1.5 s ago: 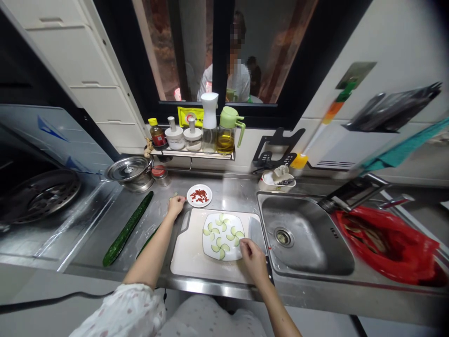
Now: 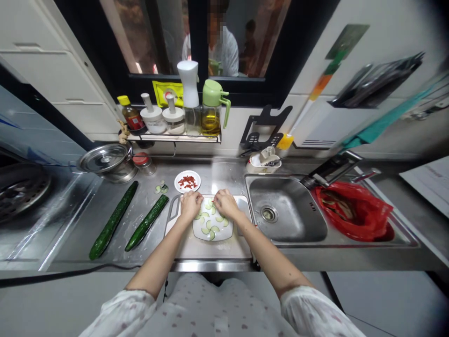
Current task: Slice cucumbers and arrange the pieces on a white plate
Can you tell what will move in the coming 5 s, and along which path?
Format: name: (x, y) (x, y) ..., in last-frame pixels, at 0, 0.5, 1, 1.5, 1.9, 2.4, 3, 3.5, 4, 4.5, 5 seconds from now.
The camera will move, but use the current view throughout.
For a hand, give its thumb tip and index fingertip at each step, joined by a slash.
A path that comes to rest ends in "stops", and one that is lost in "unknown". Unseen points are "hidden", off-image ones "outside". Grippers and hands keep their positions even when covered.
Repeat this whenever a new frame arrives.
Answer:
toothpick: hidden hidden hidden hidden hidden (222, 212) (228, 226) (230, 227) (230, 226) (222, 212) (214, 196)
red chili piece: hidden hidden hidden hidden hidden hidden hidden hidden (179, 177) (190, 180) (212, 193)
left hand: (202, 197)/(201, 199) (209, 202)/(207, 203) (210, 203)/(209, 203) (210, 203)/(208, 202) (209, 203)/(208, 202) (197, 197)/(196, 197) (176, 183)/(178, 182) (177, 181)/(179, 182) (180, 178)/(180, 178) (191, 181)/(191, 180) (212, 196)/(211, 190)
right hand: (215, 200)/(215, 201) (213, 203)/(214, 205) (213, 204)/(214, 204) (214, 203)/(214, 203) (214, 203)/(214, 204) (224, 214)/(222, 215) (230, 229)/(228, 230) (232, 229)/(230, 230) (233, 229)/(230, 230) (224, 213)/(221, 216) (217, 197)/(215, 199)

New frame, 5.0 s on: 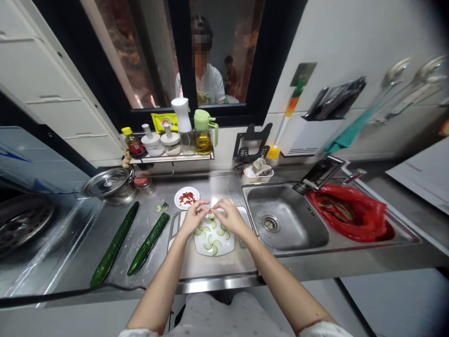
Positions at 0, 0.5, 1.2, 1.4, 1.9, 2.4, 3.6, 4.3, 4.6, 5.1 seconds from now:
toothpick: (212, 209) (214, 217) hidden hidden hidden hidden (229, 233) (233, 234) stops
red chili piece: (209, 206) (212, 214) (222, 229) stops
left hand: (210, 209)/(209, 203) (213, 214)/(213, 209) (218, 228)/(219, 225) (220, 227)/(220, 225) (221, 229)/(221, 227) (221, 228)/(221, 226) (186, 210)/(186, 208) (181, 200)/(181, 200) (181, 200)/(181, 200) (183, 193)/(184, 195)
right hand: (215, 209)/(213, 212) (217, 215)/(216, 217) (226, 227)/(226, 230) (226, 228)/(226, 230) (226, 228)/(226, 229) (226, 227)/(225, 228) (231, 236)/(230, 239) stops

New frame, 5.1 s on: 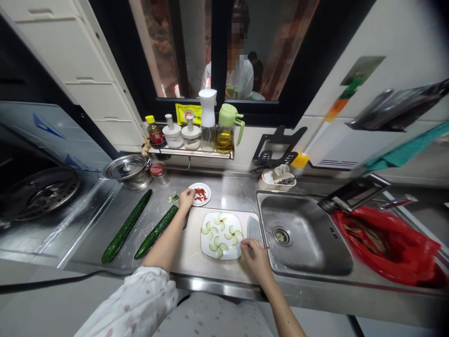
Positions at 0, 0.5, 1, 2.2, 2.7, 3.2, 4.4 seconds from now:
toothpick: (241, 242) (236, 237) (217, 219) (220, 239) hidden hidden hidden
red chili piece: (195, 191) (198, 199) (214, 220) (214, 239) (217, 248) stops
left hand: (195, 189)/(196, 191) (200, 195)/(200, 198) (216, 222)/(212, 226) (212, 238)/(211, 237) (214, 244)/(213, 244) stops
right hand: (243, 244)/(241, 246) (238, 240)/(235, 242) (220, 222)/(218, 222) (223, 240)/(222, 242) (220, 245)/(220, 248) stops

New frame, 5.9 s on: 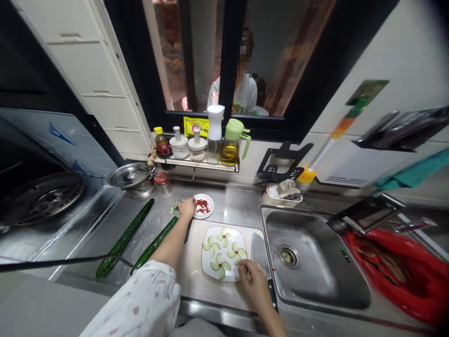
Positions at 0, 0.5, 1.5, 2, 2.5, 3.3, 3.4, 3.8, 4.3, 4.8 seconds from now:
toothpick: (239, 263) (240, 264) (223, 237) (214, 228) (214, 231) hidden hidden hidden hidden hidden
red chili piece: hidden hidden (200, 210) (211, 227) (211, 228) (207, 244) stops
left hand: (194, 202)/(195, 202) (195, 203)/(196, 204) (202, 210)/(201, 209) (211, 228)/(209, 227) (208, 230)/(206, 228) (204, 243)/(203, 238) stops
right hand: (241, 265)/(238, 268) (241, 266)/(239, 269) (226, 239)/(224, 242) (215, 230)/(212, 229) (216, 232)/(215, 234) (213, 244)/(212, 245) stops

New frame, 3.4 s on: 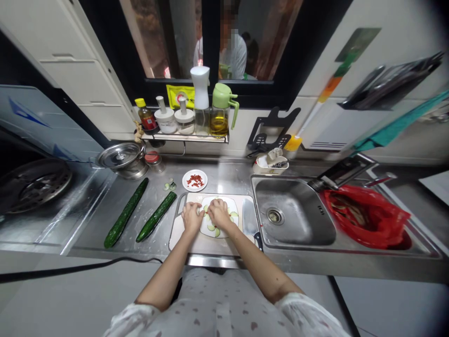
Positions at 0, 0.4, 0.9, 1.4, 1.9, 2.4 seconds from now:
left hand: (202, 211)/(201, 206) (203, 212)/(201, 207) (204, 211)/(202, 206) (204, 209)/(202, 205) (200, 224)/(196, 218) (204, 226)/(201, 220)
right hand: (209, 210)/(209, 212) (209, 210)/(209, 212) (209, 211)/(209, 211) (210, 209)/(210, 210) (241, 229)/(239, 226) (232, 231)/(236, 227)

